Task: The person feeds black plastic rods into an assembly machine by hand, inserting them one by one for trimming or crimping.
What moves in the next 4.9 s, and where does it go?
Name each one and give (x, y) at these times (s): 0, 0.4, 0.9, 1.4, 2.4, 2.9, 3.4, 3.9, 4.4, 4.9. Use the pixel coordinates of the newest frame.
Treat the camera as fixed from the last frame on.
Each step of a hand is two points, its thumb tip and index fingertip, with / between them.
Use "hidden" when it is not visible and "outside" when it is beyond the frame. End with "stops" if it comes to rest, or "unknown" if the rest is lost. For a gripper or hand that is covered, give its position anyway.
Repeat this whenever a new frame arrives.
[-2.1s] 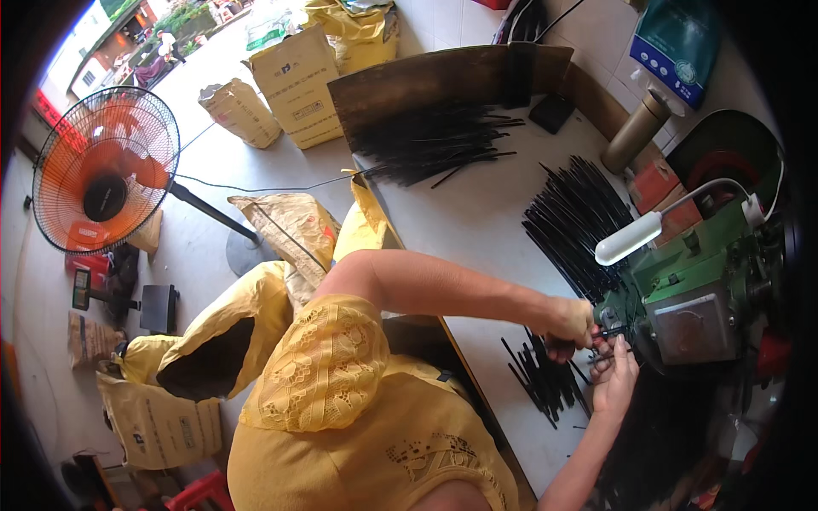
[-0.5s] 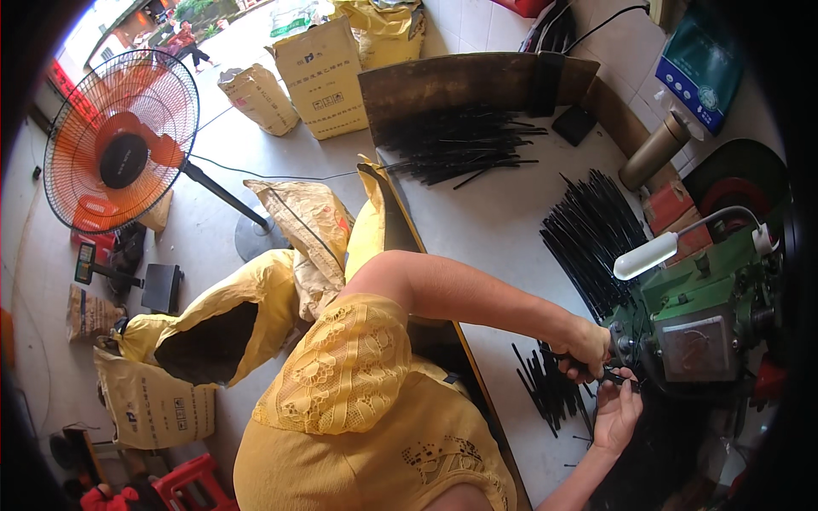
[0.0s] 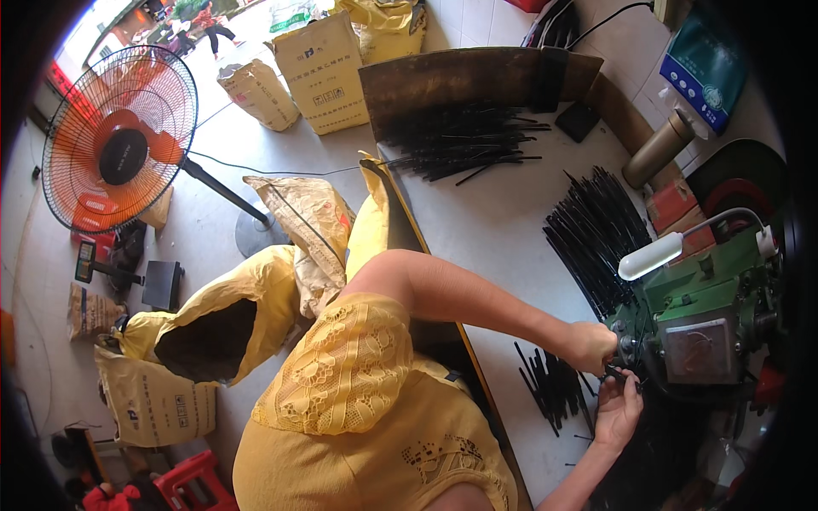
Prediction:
hinged black umbrella rib assembly: (611, 369) (612, 389) (621, 360) (643, 354) (617, 355) (609, 367) (579, 360) (575, 357) (582, 354) (592, 351)
left hand: (597, 369)/(598, 364) (601, 397)/(594, 396) (603, 353)/(594, 361) (631, 314)/(619, 323) (627, 328)/(621, 336) (621, 343)/(617, 343) (616, 341)/(614, 341) (610, 344)/(610, 344) (608, 353)/(615, 345) (605, 341)/(617, 335)
right hand: (634, 378)/(627, 369) (649, 381)/(644, 369) (643, 374)/(640, 366) (647, 368)/(643, 358) (626, 425)/(629, 419) (620, 470)/(627, 468) (625, 478)/(632, 474) (626, 474)/(631, 471) (628, 394)/(634, 388) (628, 355)/(619, 368)

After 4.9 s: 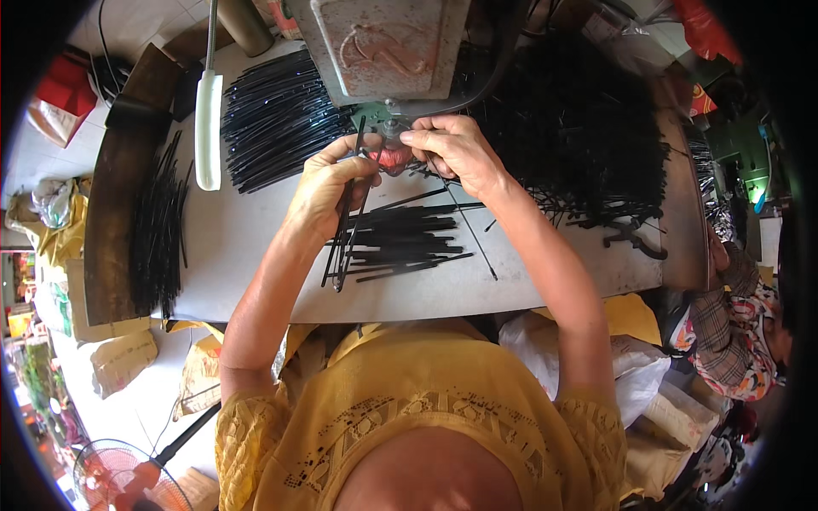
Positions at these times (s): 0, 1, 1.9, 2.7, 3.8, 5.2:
hinged black umbrella rib assembly: (348, 207) (351, 202) (361, 195) (361, 193) (206, 245) (206, 245)
thin black wire rod with tip: (463, 215) (473, 211) (412, 221) (383, 214) (202, 265) (202, 265)
short black channel strut: hidden hidden hidden hidden (420, 186) (371, 136)
left hand: (373, 161)/(378, 140) (373, 155)/(376, 133) (384, 145)/(378, 157) (380, 140)/(368, 143) (404, 188)/(402, 183) (365, 148)/(372, 133)
right hand: (407, 134)/(420, 149) (396, 126)/(408, 139) (394, 130)/(394, 147) (399, 131)/(398, 144) (470, 174)/(465, 168) (433, 112)/(428, 113)

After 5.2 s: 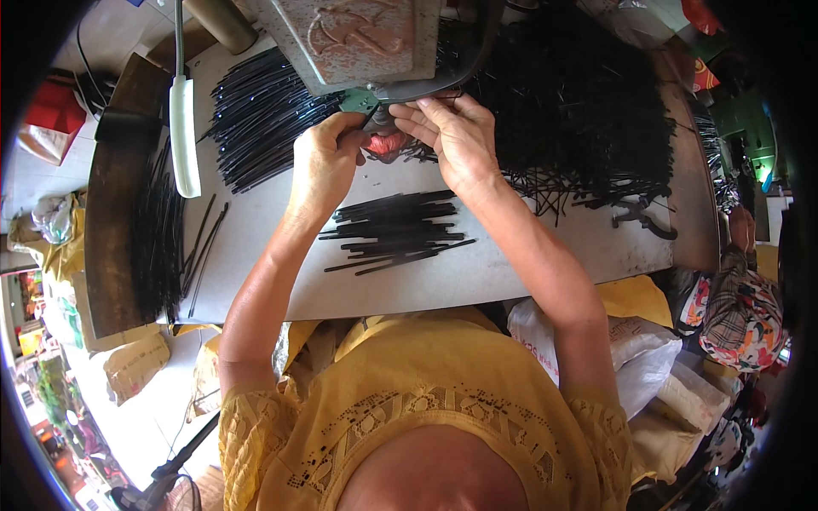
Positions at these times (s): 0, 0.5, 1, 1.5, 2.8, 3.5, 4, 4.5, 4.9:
short black channel strut: (363, 124) (359, 123) (363, 130) hidden (610, 289) (388, 171) (418, 188) (443, 165) (422, 146)
long black channel rib: hidden hidden hidden hidden hidden hidden hidden (273, 188) (334, 144)
left hand: (357, 137)/(364, 121) (362, 133)/(364, 120) (369, 134)/(369, 125) (460, 177)/(461, 179) (623, 339)/(623, 334) (370, 184)/(373, 195) (309, 171)/(311, 164) (309, 154)/(303, 146) (350, 147)/(350, 122)
right hand: (426, 95)/(420, 96) (423, 93)/(418, 94) (422, 99)/(417, 102) (507, 159)/(499, 153) (537, 222)/(541, 216) (412, 157)/(403, 149) (410, 142)/(415, 154) (421, 129)/(430, 146) (400, 112)/(408, 130)

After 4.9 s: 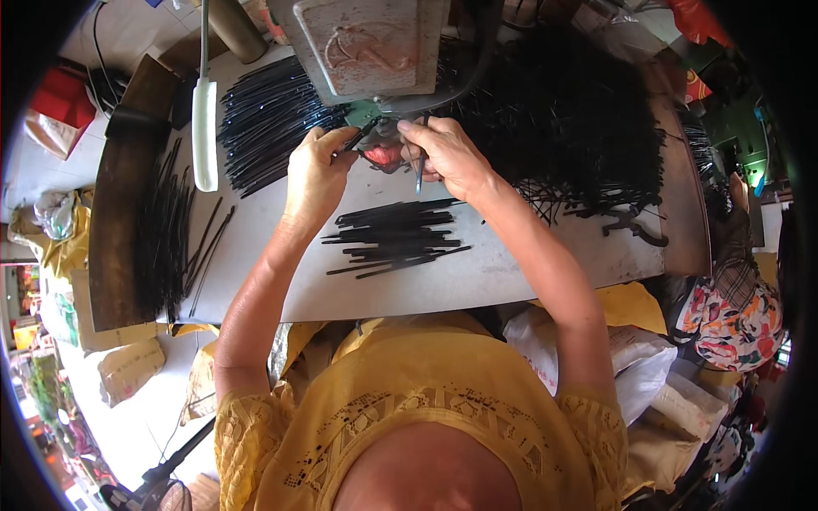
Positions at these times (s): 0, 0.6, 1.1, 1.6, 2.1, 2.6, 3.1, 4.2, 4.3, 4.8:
short black channel strut: (422, 156) (415, 157) (411, 155) (415, 129) (394, 128) (397, 129) hidden (357, 143) stops
long black channel rib: (339, 152) (339, 153) (334, 183) (369, 136) (357, 135) (363, 136) hidden (347, 216) stops
left hand: (353, 156)/(354, 132) (356, 151)/(358, 127) (344, 170)/(345, 186) (393, 183)/(382, 158) (351, 117)/(361, 124) (357, 121)/(367, 129) (342, 122)/(353, 127) (370, 158)/(372, 144) (369, 159)/(372, 139) (372, 156)/(374, 132)
right hand: (402, 124)/(408, 141) (395, 122)/(395, 138) (392, 124)/(391, 140) (445, 107)/(433, 113) (440, 105)/(429, 109) (440, 105)/(428, 108) (539, 167)/(535, 159) (398, 124)/(404, 142) (397, 123)/(400, 139) (396, 124)/(393, 136)

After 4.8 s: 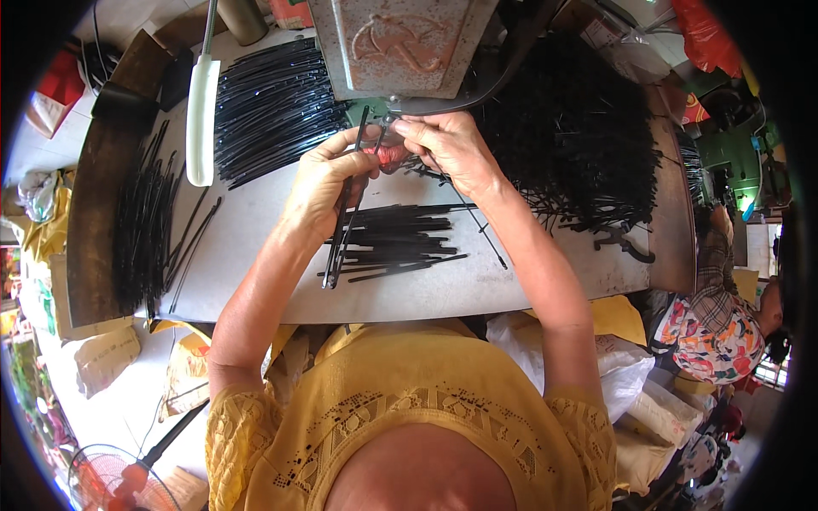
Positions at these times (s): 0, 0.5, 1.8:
thin black wire rod with tip: (467, 207) (464, 209) (409, 221)
left hand: (373, 156)/(376, 131) (376, 157)/(378, 133) (380, 145)/(380, 159)

